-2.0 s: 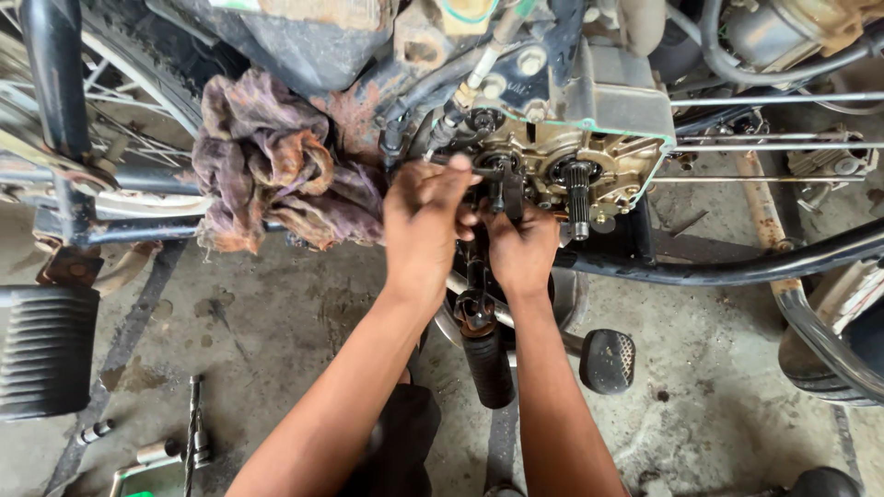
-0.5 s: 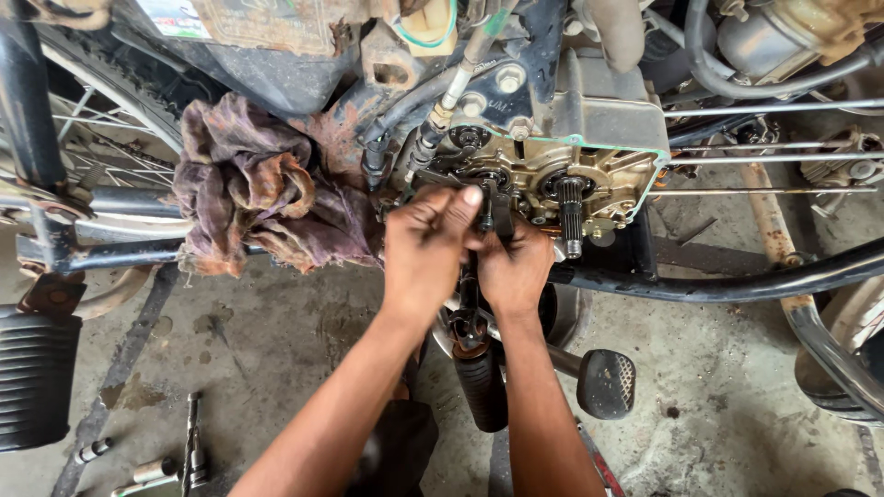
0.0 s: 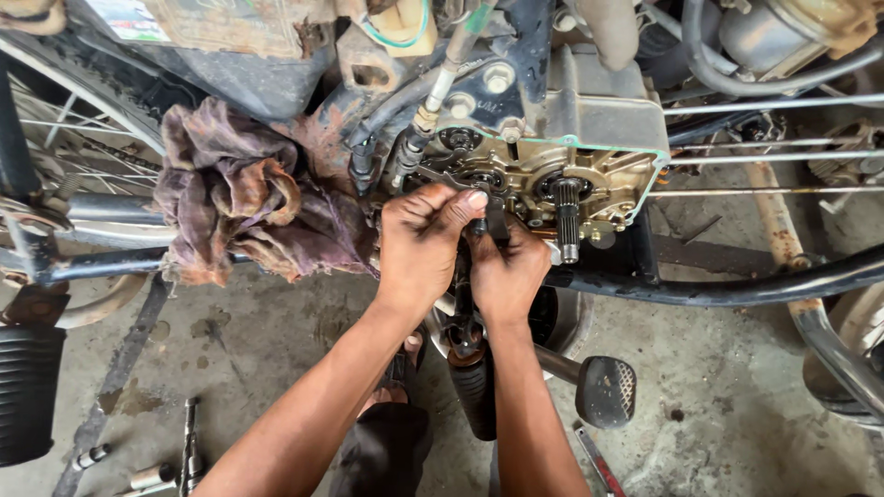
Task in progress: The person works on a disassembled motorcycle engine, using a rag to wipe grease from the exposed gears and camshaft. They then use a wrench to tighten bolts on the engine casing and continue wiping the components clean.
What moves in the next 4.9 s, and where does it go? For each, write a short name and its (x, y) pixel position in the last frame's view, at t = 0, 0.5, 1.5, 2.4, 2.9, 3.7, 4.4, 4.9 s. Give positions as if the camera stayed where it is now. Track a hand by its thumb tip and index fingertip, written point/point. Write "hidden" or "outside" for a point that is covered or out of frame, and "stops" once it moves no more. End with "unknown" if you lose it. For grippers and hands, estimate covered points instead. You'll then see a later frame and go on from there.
dark metal gear shift linkage: (495, 217) (493, 216) (489, 223) (515, 218) (509, 211) (505, 216) (499, 210) (498, 207)
left hand: (481, 200)/(477, 216) (488, 209)/(489, 215) (480, 199)/(481, 206) (463, 224)/(470, 200) (406, 176)/(440, 161) (394, 127)/(480, 144) (371, 142)/(451, 152) (436, 176)/(447, 153)
right hand: (477, 225)/(481, 222) (478, 225)/(481, 230) (476, 232)/(479, 225) (565, 306)/(560, 285) (605, 223)/(590, 222) (578, 205)/(582, 221) (588, 210)/(588, 224) (550, 232)/(548, 210)

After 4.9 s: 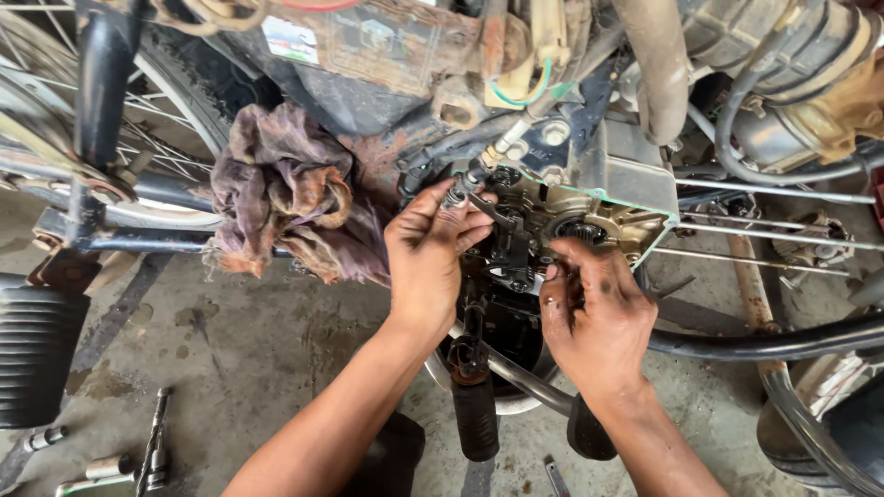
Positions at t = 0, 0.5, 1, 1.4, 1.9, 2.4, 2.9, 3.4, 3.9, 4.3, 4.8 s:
left hand: (458, 203)/(470, 184) (465, 196)/(474, 192) (462, 203)/(472, 194) (462, 210)/(471, 224) (467, 221)/(469, 241) (468, 220)/(472, 244) (467, 218)/(473, 241) (463, 201)/(477, 211) (460, 207)/(476, 219) (452, 203)/(465, 212) (503, 256)/(477, 258)
right hand: (558, 270)/(561, 249) (516, 245)/(520, 205) (518, 245)/(515, 230) (570, 269)/(565, 249) (505, 300)/(536, 249) (496, 275)/(481, 264) (507, 285)/(482, 261) (487, 253)/(483, 243) (496, 258)/(490, 265) (495, 264)/(489, 267) (496, 251)/(496, 249)

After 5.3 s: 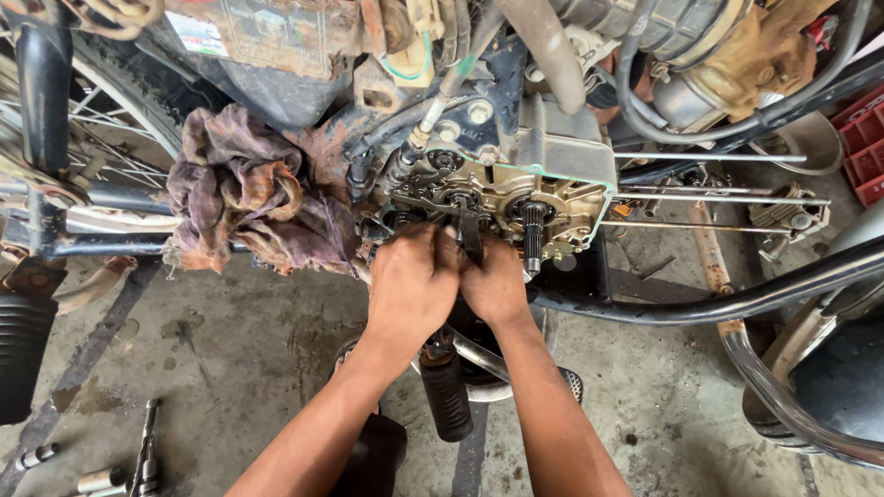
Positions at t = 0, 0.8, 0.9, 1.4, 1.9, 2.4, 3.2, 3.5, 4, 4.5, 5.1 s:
dark metal gear shift linkage: (470, 229) (469, 229) (468, 229) (466, 229) (467, 228) (462, 221) (507, 213) (504, 210) (510, 213) (504, 212) (512, 209)
left hand: (457, 235)/(438, 251) (460, 247)/(443, 241) (459, 244)/(443, 245) (458, 251)/(442, 247) (460, 239)/(442, 220) (472, 234)/(462, 227) (540, 246)/(513, 247) (526, 247)/(513, 231) (549, 236)/(522, 226) (542, 236)/(506, 238) (539, 238)/(474, 181)
right hand: (454, 248)/(461, 249) (454, 245)/(457, 252) (453, 243)/(454, 250) (452, 248)/(459, 251) (449, 259)/(459, 254) (451, 246)/(461, 252) (515, 253)/(464, 240) (514, 246)/(468, 230) (529, 246)/(480, 242) (520, 242)/(466, 236) (496, 239)/(475, 238)

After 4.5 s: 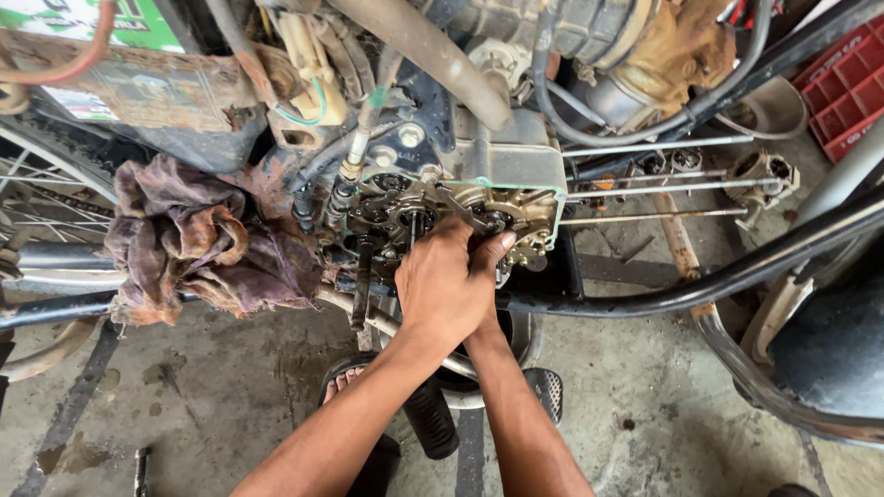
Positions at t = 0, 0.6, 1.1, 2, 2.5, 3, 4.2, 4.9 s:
dark metal gear shift linkage: (470, 220) (478, 214) (429, 237) (438, 228) (447, 233) (481, 224) (436, 280) (436, 280)
left hand: (508, 240)/(474, 246) (508, 240)/(436, 191) (461, 246)/(391, 226) (462, 234)/(412, 219) (476, 237)/(410, 212) (492, 237)/(432, 210) outside (167, 421)/(149, 363)
right hand: (495, 244)/(440, 243) (471, 243)/(451, 245) (422, 265)/(443, 256) (417, 267)/(438, 246) (435, 254)/(442, 243) (477, 239)/(447, 240) (598, 455)/(566, 414) outside/(606, 407)

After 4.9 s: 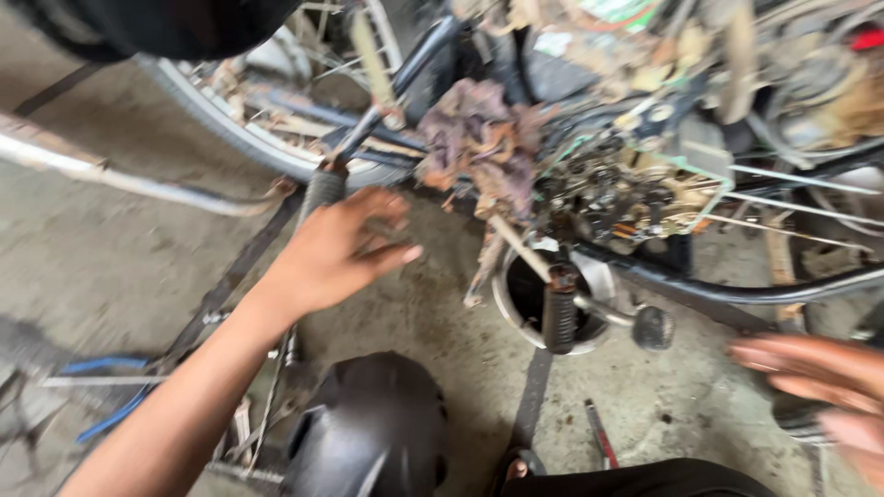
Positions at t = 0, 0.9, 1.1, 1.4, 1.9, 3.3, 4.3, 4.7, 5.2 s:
stained purple rag: (478, 146) (630, 239) (653, 257) (602, 222) (642, 230) (603, 236) (836, 328) (797, 289) (817, 321)
left hand: (406, 254)/(398, 215) (641, 339)/(629, 325) (588, 306)/(594, 293) (622, 198)/(663, 206) (663, 285)/(669, 278) (597, 233)/(608, 228) (816, 354)/(839, 325) (799, 322)/(818, 242) (773, 361)/(863, 278)
right hand: (753, 389)/(726, 327) (661, 261)/(629, 236) (718, 240)/(668, 212) (692, 238)/(628, 197) (762, 222)/(705, 192) (678, 184)/(633, 235) outside/(848, 271) (843, 248)/(769, 221) (860, 264)/(803, 259)

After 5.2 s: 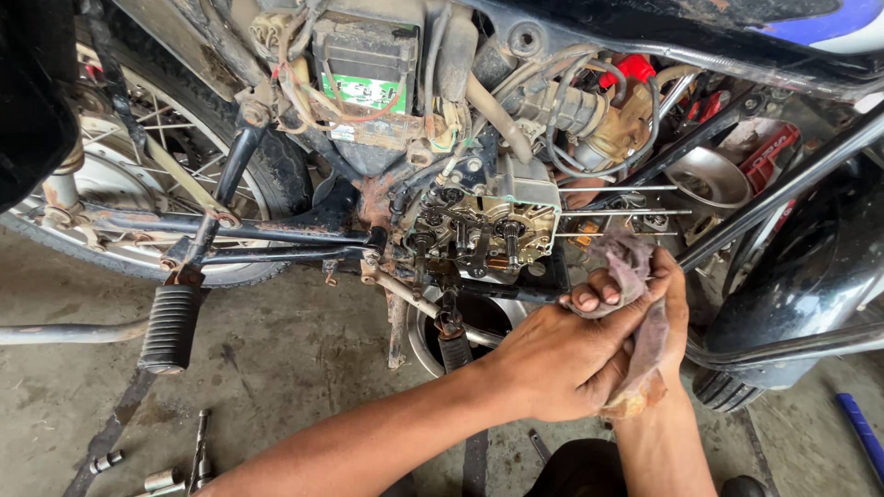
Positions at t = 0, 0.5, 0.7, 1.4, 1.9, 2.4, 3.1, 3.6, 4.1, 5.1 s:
stained purple rag: (635, 315) (706, 316) (737, 326) (735, 326) (730, 324) (726, 323) (731, 323) (736, 324) stops
left hand: (622, 357)/(659, 267) (542, 321)/(570, 298) (476, 256)/(497, 231) (468, 249)/(480, 227) (463, 250)/(474, 224) (462, 251)/(472, 225) (459, 249)/(469, 223) stops
right hand: (667, 253)/(624, 260) (793, 273)/(752, 267) (823, 297)/(769, 280) (815, 288)/(758, 275) (816, 285)/(758, 267) (807, 283)/(745, 268) (817, 283)/(758, 266) (821, 284)/(764, 268) (825, 285)/(759, 266) (822, 289)/(757, 271)

